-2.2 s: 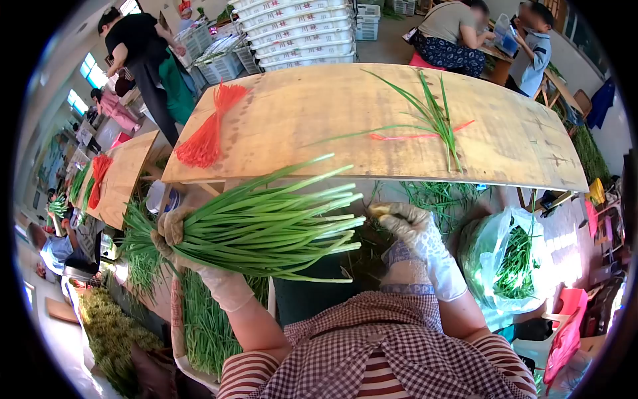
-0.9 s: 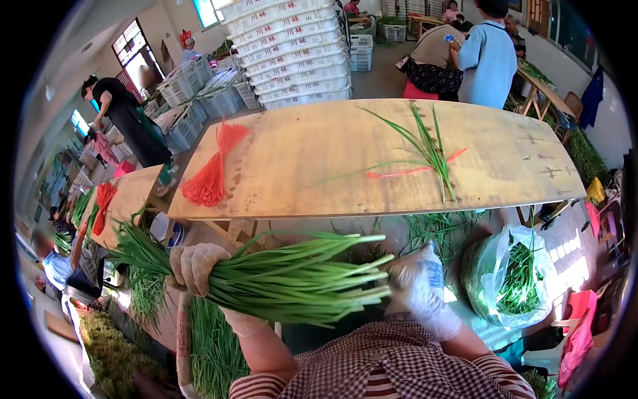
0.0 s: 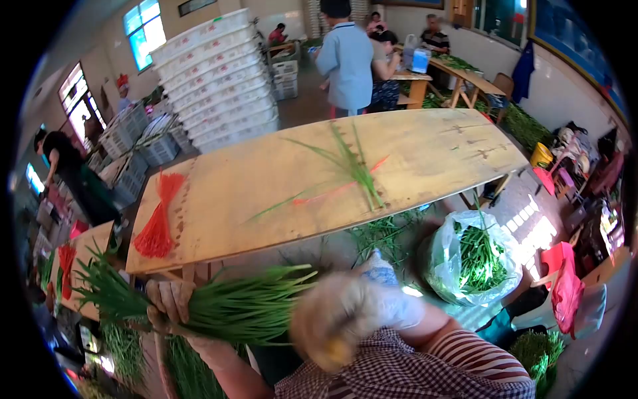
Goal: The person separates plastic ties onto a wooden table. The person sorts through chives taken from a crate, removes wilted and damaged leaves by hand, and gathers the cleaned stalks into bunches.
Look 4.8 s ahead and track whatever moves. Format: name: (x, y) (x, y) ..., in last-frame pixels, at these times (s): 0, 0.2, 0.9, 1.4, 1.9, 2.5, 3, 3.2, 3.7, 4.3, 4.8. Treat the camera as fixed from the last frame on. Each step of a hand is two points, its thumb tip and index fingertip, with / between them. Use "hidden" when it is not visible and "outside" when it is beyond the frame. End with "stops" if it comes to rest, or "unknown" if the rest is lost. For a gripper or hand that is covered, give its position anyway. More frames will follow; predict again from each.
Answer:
bunch of green chives: (224, 309) (217, 312) (212, 212) (212, 212) (212, 212) (204, 196) (220, 192) stops
few loose chive stalks: (355, 170) (355, 170) (355, 170) (375, 149) (361, 155) (367, 160) stops
left hand: (150, 304)/(161, 311) (129, 275)/(141, 286) (157, 230)/(156, 226) (218, 267)/(208, 256) (263, 264)/(254, 254) (212, 263)/(223, 261) (225, 270)/(234, 267) (223, 268)/(232, 266) (224, 261)/(230, 256) (230, 255)/(236, 255) (238, 263)/(242, 261)
right hand: (299, 332)/(279, 297) (292, 323)/(259, 259) (312, 194)/(318, 171) (387, 171)/(392, 171) (383, 182)/(391, 176) (242, 226)/(233, 217) (237, 283)/(244, 280) (242, 272)/(246, 270) (244, 275)/(244, 271) (257, 263)/(265, 258) (265, 282)/(272, 278)

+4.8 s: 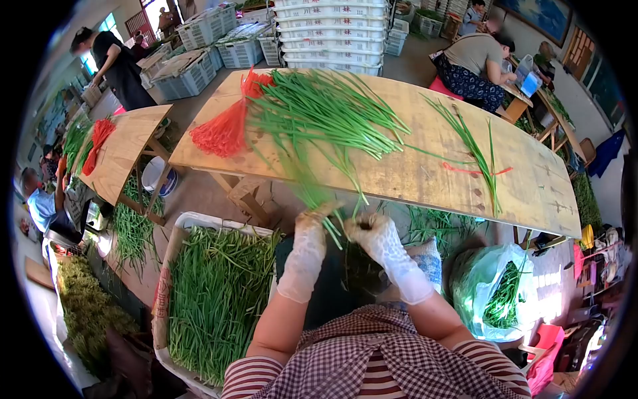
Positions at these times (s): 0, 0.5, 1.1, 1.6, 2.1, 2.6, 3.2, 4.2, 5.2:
left hand: (327, 200)/(329, 198) (332, 192)/(336, 192) (320, 142)/(325, 156) (350, 202)/(353, 206) (343, 204)/(353, 200) (348, 204)/(357, 205) (329, 193)/(340, 194) (335, 179)/(342, 186) (349, 188)/(352, 187)
right hand: (349, 232)/(354, 230) (353, 202)/(360, 196) (375, 155)/(383, 159) (378, 231)/(383, 227) (374, 231)/(378, 225) (361, 220)/(362, 215) (375, 266)/(382, 254) (390, 174)/(397, 170) (360, 196)/(367, 190)

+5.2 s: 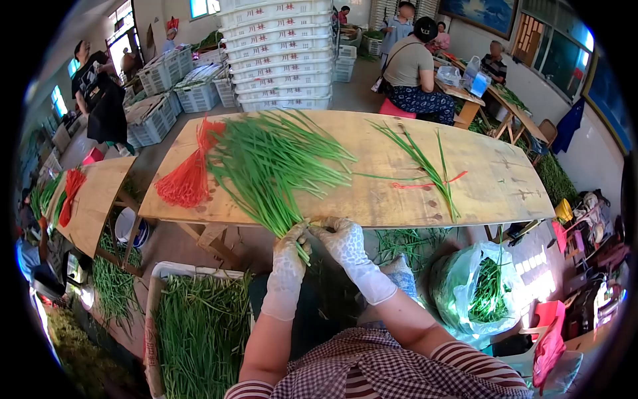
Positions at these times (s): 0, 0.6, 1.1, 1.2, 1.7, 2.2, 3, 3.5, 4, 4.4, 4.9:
bunch of green chives: (274, 165) (262, 172) (264, 175) (265, 174) (264, 172) (262, 178) (256, 184) stops
left hand: (302, 223)/(305, 222) (266, 214)/(275, 211) (286, 216)/(293, 216) (288, 217)/(295, 217) (285, 216)/(292, 216) (290, 222)/(293, 221) (280, 224)/(282, 222) (289, 221)/(295, 218) (292, 216)/(297, 216) stops
right hand: (313, 230)/(319, 222) (331, 236)/(336, 230) (316, 216)/(320, 216) (315, 213)/(320, 213) (317, 212)/(319, 213) (303, 232)/(310, 231) (315, 208)/(322, 210) (336, 191)/(341, 182) (317, 234)/(322, 230) (308, 229)/(312, 225) (314, 217)/(318, 208)

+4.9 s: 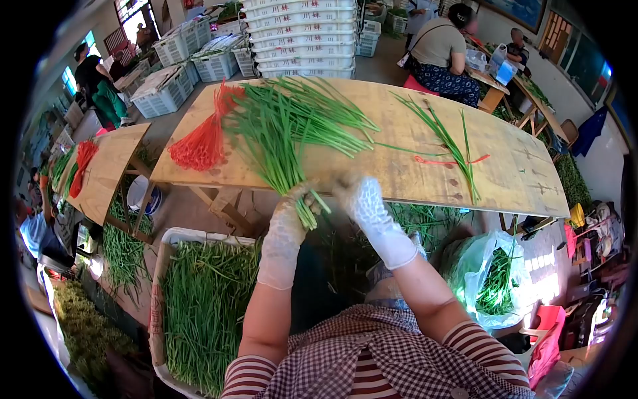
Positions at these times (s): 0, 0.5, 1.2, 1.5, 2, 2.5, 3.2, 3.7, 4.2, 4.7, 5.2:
bunch of green chives: (276, 150) (278, 145) (279, 155) (285, 159) (284, 154) (282, 153) (301, 169) (328, 89) (346, 157) (334, 166) (350, 180)
left hand: (310, 182)/(311, 182) (309, 181)/(311, 178) (307, 190)/(309, 189) (313, 195)/(318, 194) (312, 191)/(317, 186) (306, 190)/(313, 186) (329, 215)/(334, 209) (344, 167)/(334, 146) (376, 188)/(384, 186) (375, 208)/(381, 204) (410, 232)/(404, 217)
right hand: (333, 183)/(337, 175) (330, 182)/(340, 180) (354, 142)/(361, 142) (352, 165)/(354, 163) (381, 167)/(381, 158) (419, 107)/(423, 100) (343, 227)/(343, 211) (333, 135)/(337, 111) (396, 204)/(404, 179) (382, 232)/(383, 223) (388, 240)/(405, 198)

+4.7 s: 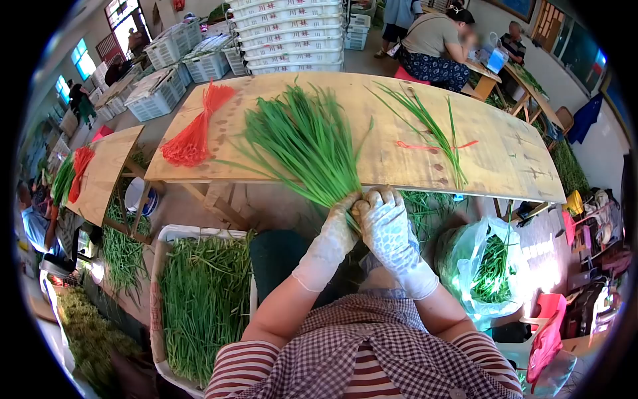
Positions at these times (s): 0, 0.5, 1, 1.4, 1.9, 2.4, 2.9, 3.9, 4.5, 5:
bunch of green chives: (314, 155) (331, 168) (468, 82) (436, 123) (442, 114) (438, 124) (429, 132) stops
bunch of green chives: hidden hidden hidden hidden hidden hidden hidden (223, 359) (198, 355) (185, 356)
left hand: (355, 193)/(362, 190) (390, 216)/(385, 202) (436, 161)/(434, 138) (421, 155)/(424, 148) (421, 157)/(429, 151) (421, 148)/(421, 148) (251, 322)/(230, 306) (238, 392)/(225, 389) (185, 386)/(164, 389) (196, 361)/(179, 354)
right hand: (362, 216)/(362, 207) (365, 224)/(384, 182) (461, 124)/(469, 120) (440, 161)/(464, 137) (455, 155)/(468, 134) (442, 160)/(456, 152) (289, 228)/(284, 197) (215, 335)/(199, 323) (199, 368)/(180, 355) (164, 359)/(144, 342)

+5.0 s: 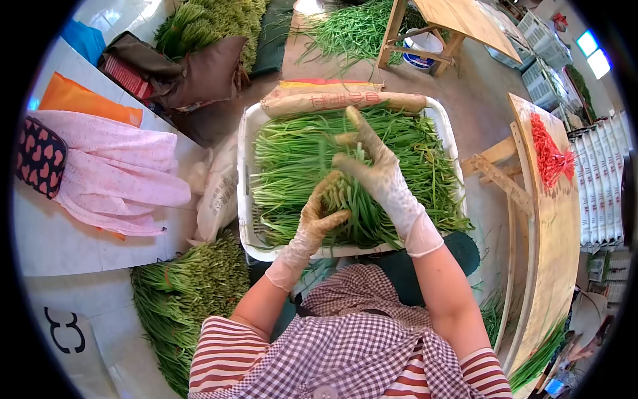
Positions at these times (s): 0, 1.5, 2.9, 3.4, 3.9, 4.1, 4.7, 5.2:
bunch of green chives: (354, 199) (469, 220) (552, 316) hidden hidden hidden (552, 313) (554, 315)
left hand: (348, 214)/(334, 174) (292, 200)/(285, 192) (553, 306)/(548, 313) unknown
right hand: (341, 167)/(350, 122) (584, 217)/(582, 179) (520, 371)/(524, 374) unknown

